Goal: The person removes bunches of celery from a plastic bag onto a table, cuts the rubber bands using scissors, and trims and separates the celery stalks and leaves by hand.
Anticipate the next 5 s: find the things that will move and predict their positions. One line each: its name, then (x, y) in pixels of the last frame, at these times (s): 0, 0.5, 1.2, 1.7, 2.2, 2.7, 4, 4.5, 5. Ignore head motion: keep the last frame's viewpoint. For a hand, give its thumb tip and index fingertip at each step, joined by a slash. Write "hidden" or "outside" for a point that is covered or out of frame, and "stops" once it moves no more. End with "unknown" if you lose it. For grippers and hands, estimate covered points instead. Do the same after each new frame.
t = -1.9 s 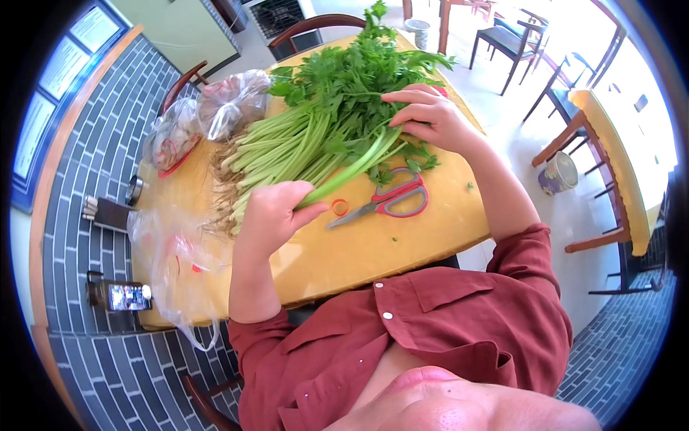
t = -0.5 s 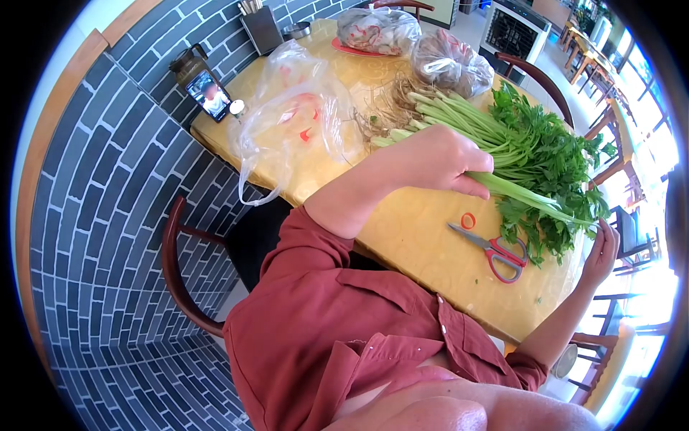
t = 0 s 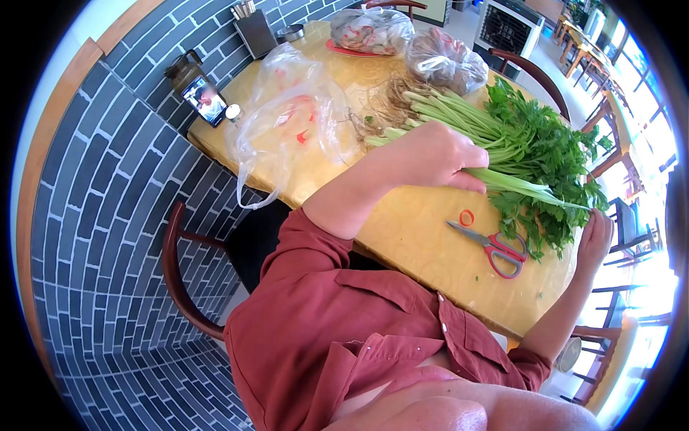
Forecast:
small bunch of thick celery stalks: (497, 180) (482, 98) (542, 117) (531, 142) (518, 139) (514, 121) (516, 107) (513, 104) (501, 103)
left hand: (478, 190)/(473, 168) (469, 125)/(458, 120) (523, 141)/(523, 97) (521, 163)/(541, 129) (513, 158)/(528, 128) (514, 140)/(523, 115) (509, 125)/(514, 92) (508, 122)/(511, 91) (503, 120)/(509, 90)
right hand: (595, 218)/(595, 210) (566, 220)/(565, 204) (567, 153)/(579, 136) (557, 161)/(571, 162) (556, 167)/(560, 170) (565, 169)/(565, 167) (529, 169)/(526, 150) (524, 173)/(519, 162) (535, 172)/(532, 162)

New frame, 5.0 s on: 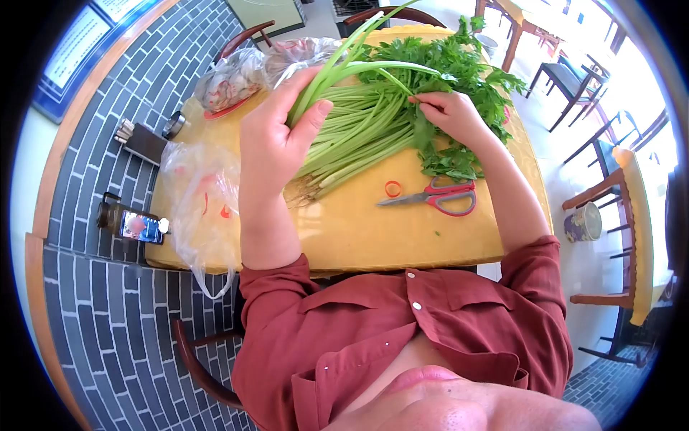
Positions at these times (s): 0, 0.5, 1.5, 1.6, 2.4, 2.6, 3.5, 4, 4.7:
small bunch of thick celery stalks: (314, 88) (316, 87) (320, 91) (317, 92) (300, 80) (311, 80) (282, 77) (332, 82) (317, 80)
left hand: (327, 101)/(314, 70) (327, 101)/(312, 72) (331, 108)/(313, 77) (330, 108)/(312, 78) (311, 97)/(296, 73) (320, 97)/(304, 72) (295, 94)/(277, 71) (336, 104)/(319, 75) (325, 98)/(309, 72)
right hand: (423, 106)/(415, 99) (430, 99)/(430, 95) (403, 111)/(406, 86) (410, 99)/(419, 80) (406, 107)/(398, 94) (400, 112)/(392, 104) (438, 96)/(432, 95) (421, 90)/(432, 66) (435, 85)/(435, 76)

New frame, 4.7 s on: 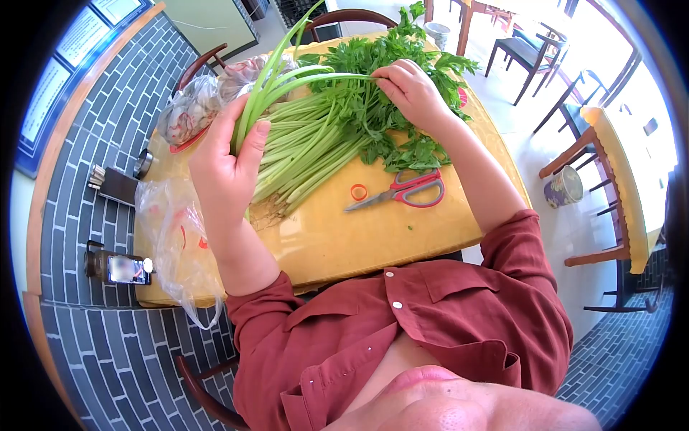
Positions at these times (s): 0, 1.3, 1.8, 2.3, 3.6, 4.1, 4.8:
small bunch of thick celery stalks: (256, 103) (223, 113) (191, 114) (179, 121) (170, 136) (185, 171) (268, 140)
left hand: (266, 119)/(248, 96) (233, 130)/(227, 112) (192, 126)/(201, 111) (189, 128)/(190, 108) (184, 143)/(180, 127) (124, 155)/(130, 150) (219, 111)/(231, 120)
right hand: (380, 82)/(379, 73) (361, 103)/(351, 87) (395, 132)/(384, 124) (384, 95)/(371, 97) (455, 76)/(446, 73) (392, 183)/(376, 168) (341, 175)/(326, 156)

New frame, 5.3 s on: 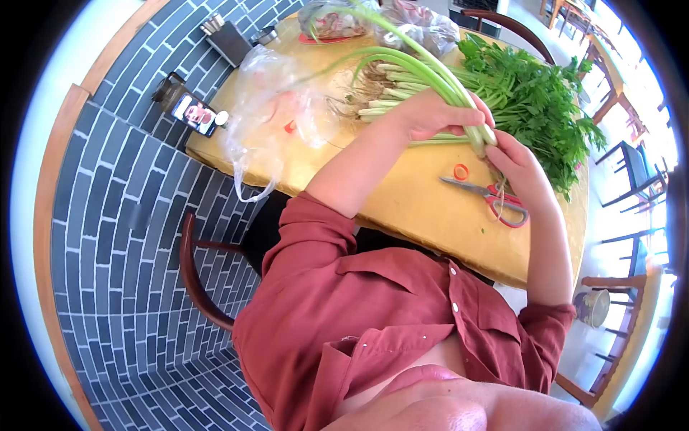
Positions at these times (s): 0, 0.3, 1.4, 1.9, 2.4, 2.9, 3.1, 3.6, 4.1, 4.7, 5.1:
small bunch of thick celery stalks: (431, 73) (418, 72) (391, 76) (392, 75) (393, 76) (395, 80) (413, 89) (427, 113) (428, 122) (419, 104) (425, 113)
red and grey scissors: (488, 193) (489, 195) (542, 180) (535, 166) (547, 157) (535, 174) (500, 195) (494, 186) (496, 191) (494, 212) (483, 193)
left hand: (481, 118)/(488, 116) (460, 95)/(466, 92) (450, 97)/(454, 92) (447, 95)/(450, 90) (446, 94)/(449, 89) (448, 95)/(451, 89) (458, 104)/(462, 96) (480, 136)/(484, 130) (486, 147)/(489, 142) (471, 117)/(473, 110) (475, 125)/(478, 117)
right hand: (491, 149)/(484, 140) (518, 204)/(515, 188) (533, 189)/(531, 167) (544, 182)/(522, 148) (556, 157)/(533, 142) (541, 172)/(520, 156) (514, 195)/(492, 192) (506, 189)/(488, 191) (505, 190)/(493, 206) (509, 210)/(485, 215) (495, 194)/(475, 200)

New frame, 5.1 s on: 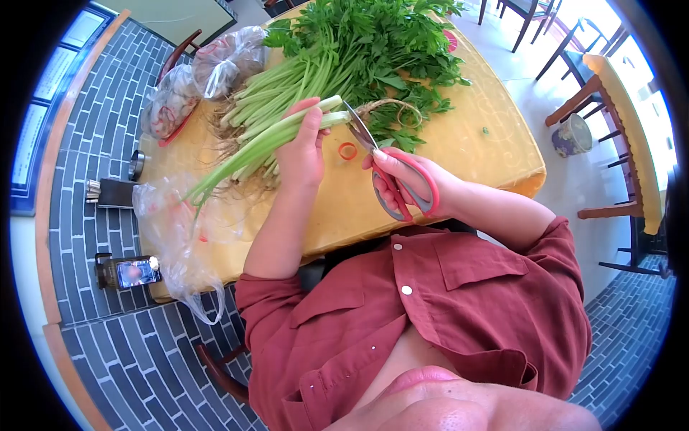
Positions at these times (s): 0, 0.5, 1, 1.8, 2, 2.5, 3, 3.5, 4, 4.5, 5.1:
small bunch of thick celery stalks: (264, 143) (268, 147) (269, 144) (249, 131) (157, 151) (27, 266) (144, 236) (166, 243) (168, 255) (174, 229) (174, 229)
red and grey scissors: (377, 154) (378, 153) (385, 156) (395, 143) (401, 149) stops
left hand: (312, 110)/(311, 99) (326, 114)/(325, 102) (329, 110)/(330, 103) (307, 97)/(309, 88) (261, 57)/(263, 47) unknown
right hand: (378, 153)/(368, 173) (375, 151)/(367, 168) (383, 155)/(377, 173) (396, 140)/(385, 157) (400, 138)/(388, 157) (405, 144)/(390, 159) (405, 145)/(390, 158) (405, 143)/(390, 155) (405, 146)/(391, 157) (406, 148)/(392, 157) (403, 154)/(391, 161)

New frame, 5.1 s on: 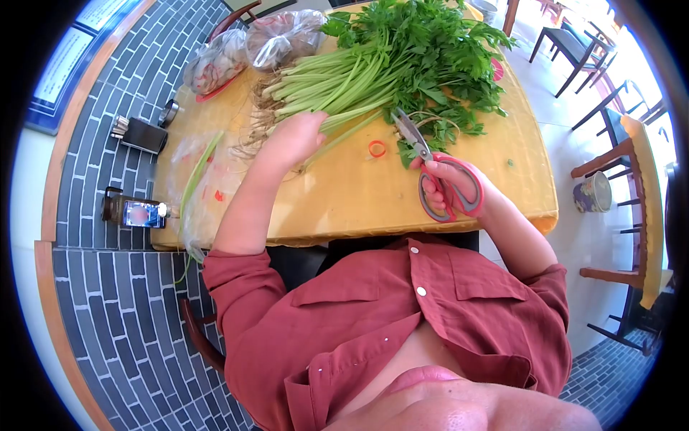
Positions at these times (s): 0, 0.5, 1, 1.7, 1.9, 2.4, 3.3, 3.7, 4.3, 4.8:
red and grey scissors: (427, 161) (434, 152) (442, 139) (435, 115) (442, 102) (457, 119) (433, 114) (420, 112) stops
thin leafy celery stalk: (350, 114) (360, 117) (352, 90) (321, 64) (316, 63) (251, 17) (330, 64) (339, 74) (351, 80) (354, 85)
left hand: (324, 140)/(322, 121) (332, 140)/(339, 118) (319, 109)/(321, 94) (307, 90)/(293, 69) (306, 84)/(293, 70) (242, 39)/(236, 37) (316, 88)/(313, 93) (323, 98)/(317, 106) (336, 103)/(328, 106) (341, 104)/(333, 109)
right hand: (429, 164)/(416, 168) (443, 166)/(442, 148) (448, 153)/(444, 134) (449, 126)/(440, 112) (451, 109)/(440, 95) (470, 126)/(450, 107) (421, 89)/(415, 80) (395, 66)/(387, 59) (400, 77)/(398, 68) (406, 80)/(393, 70)

